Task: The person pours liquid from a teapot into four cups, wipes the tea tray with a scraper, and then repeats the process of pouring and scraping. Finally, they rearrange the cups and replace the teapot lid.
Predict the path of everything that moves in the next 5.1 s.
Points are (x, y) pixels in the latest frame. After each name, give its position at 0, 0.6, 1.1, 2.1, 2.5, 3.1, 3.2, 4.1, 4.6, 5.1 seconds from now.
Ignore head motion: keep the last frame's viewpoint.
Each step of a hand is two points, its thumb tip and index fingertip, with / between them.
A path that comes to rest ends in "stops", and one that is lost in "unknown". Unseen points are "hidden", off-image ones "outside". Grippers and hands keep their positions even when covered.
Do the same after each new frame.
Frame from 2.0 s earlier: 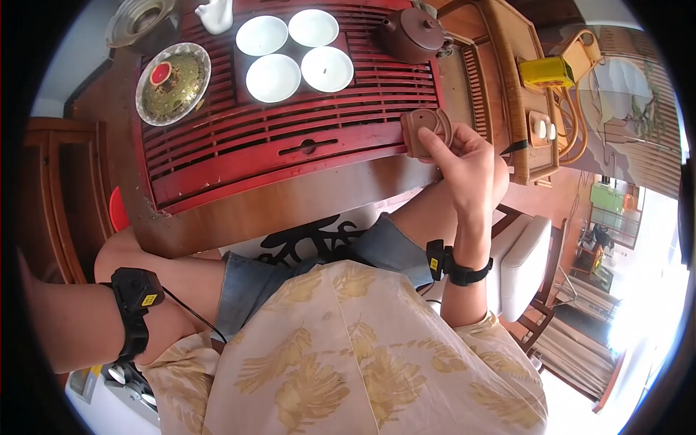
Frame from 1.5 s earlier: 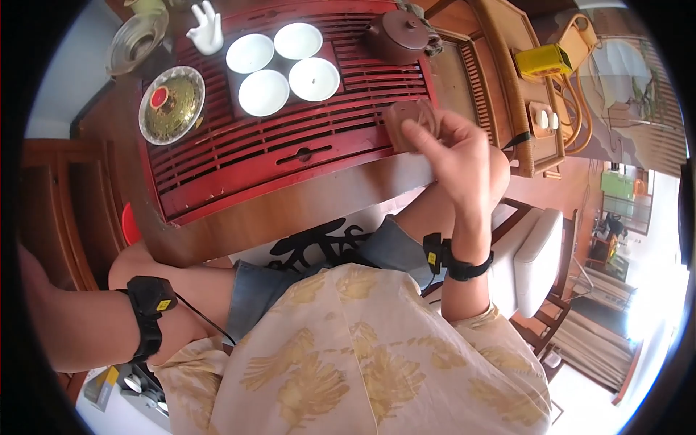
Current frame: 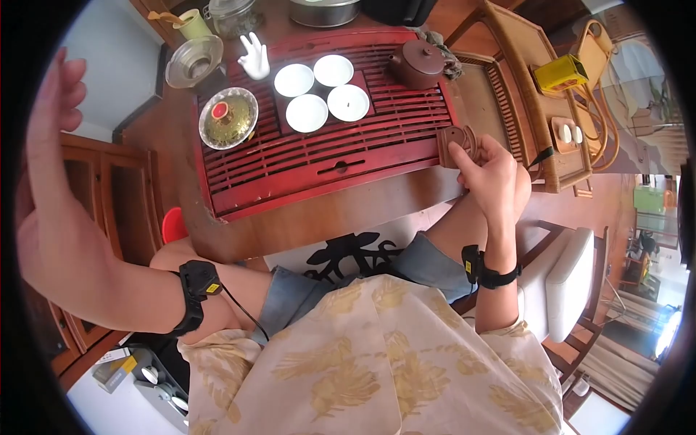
brown wooden coasters: (456, 145) (386, 163) (371, 184) (377, 182) stops
brown clay teapot lid: (423, 57) (423, 57) (423, 57) (394, 56) (408, 43) (386, 105) (369, 101) stops
small white teacup: (348, 103) (348, 103) (348, 103) (348, 103) (348, 103) (348, 103) (348, 103) (404, 75) (433, 51) (415, 48)
right hand: (450, 147)/(454, 151) (376, 173)/(377, 153) (382, 77)/(382, 58) (410, 60)/(415, 52) (433, 56)/(438, 50) (419, 122)/(430, 105) (399, 122)/(415, 94) (388, 95)/(412, 50) (435, 67)/(439, 26) (436, 66)/(412, 24)

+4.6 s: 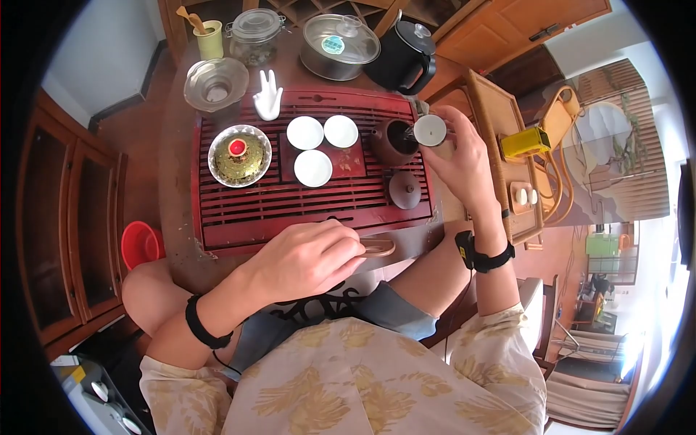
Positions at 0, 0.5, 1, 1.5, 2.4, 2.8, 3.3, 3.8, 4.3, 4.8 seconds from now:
brown wooden coasters: (373, 248) (374, 247) (379, 262) (381, 266) (378, 260) (379, 261) stops
small white teacup: (430, 130) (418, 128) (392, 181) (375, 203) stops
small white teacup: (340, 132) (340, 132) (340, 132) (340, 132) (363, 120) (432, 119) (424, 127) (402, 136) (352, 153) (345, 153)
left hand: (359, 258)/(350, 254) (359, 258)/(352, 254) (362, 273)/(361, 265) (364, 277)/(363, 269) (360, 272)/(356, 266) (362, 273)/(361, 265) (360, 273)/(360, 265) (362, 274)/(362, 266) (361, 276)/(356, 270) (365, 279)/(357, 271)
right hand: (427, 143)/(440, 109) (430, 145)/(421, 107) (390, 200)/(404, 149) (372, 217)/(384, 168) (358, 141)/(367, 96) (427, 134)/(431, 101) (434, 142)/(420, 109) (401, 153)/(405, 114) (358, 172)/(352, 138) (320, 197)/(331, 149)

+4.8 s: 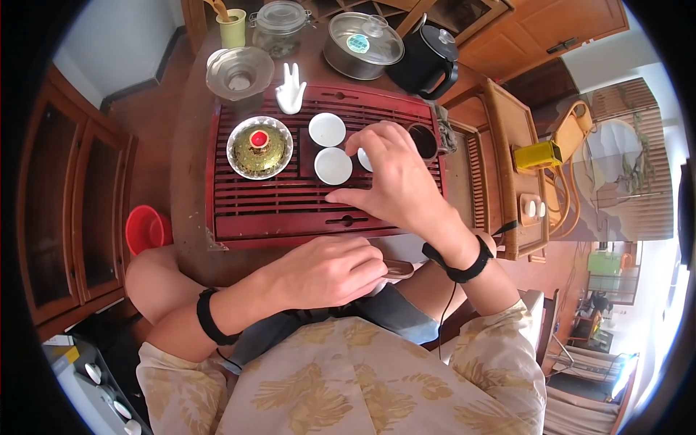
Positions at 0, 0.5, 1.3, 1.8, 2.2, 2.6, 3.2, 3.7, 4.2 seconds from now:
small white teacup: (333, 165) (361, 152) (448, 135) (423, 137) (333, 193) stops
small white teacup: (327, 129) (327, 129) (327, 129) (327, 129) (327, 129) (327, 129) (383, 107) (449, 132) (442, 120)
right hand: (339, 195)/(354, 148) (356, 172)/(376, 128) (454, 150)/(448, 118) (415, 156)/(427, 117) (336, 213)/(329, 168) (333, 150)/(344, 106) (371, 130)/(386, 95) (450, 146)/(454, 114) (432, 136)/(440, 101)

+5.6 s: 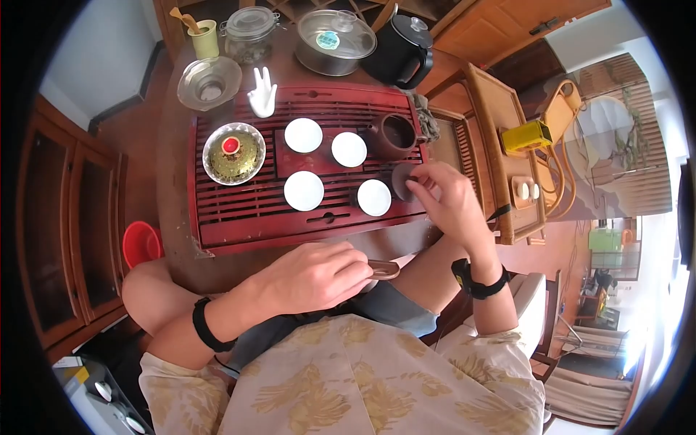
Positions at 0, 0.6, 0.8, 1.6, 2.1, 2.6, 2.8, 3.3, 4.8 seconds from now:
brown clay teapot lid: (406, 182) (399, 126) (399, 127) (399, 130) (404, 98) stops
brown clay teapot: (393, 136) (393, 136) (393, 136) (393, 137) (398, 105) (400, 99) stops
small white teacup: (349, 149) (349, 149) (349, 149) (349, 149) (349, 149) (349, 149) (349, 149) (367, 88) (354, 85)
small white teacup: (303, 135) (303, 135) (303, 135) (303, 135) (303, 135) (303, 135) (303, 135) (303, 135) (335, 84)
right hand: (415, 184)/(418, 172) (409, 127)/(412, 116) (410, 129)/(411, 117) (424, 138)/(422, 131) (426, 110)/(425, 108) (423, 106)/(429, 92) (371, 151)/(375, 113) (361, 103)/(366, 67) (332, 101)/(332, 66)

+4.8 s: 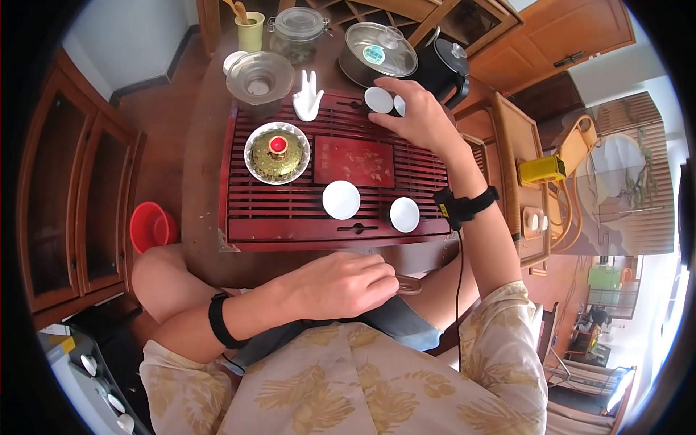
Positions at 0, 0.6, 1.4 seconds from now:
small white teacup: (341, 200) (341, 200) (351, 90)
right hand: (375, 116)/(378, 81) (356, 205)/(338, 148) (346, 106)/(346, 72)

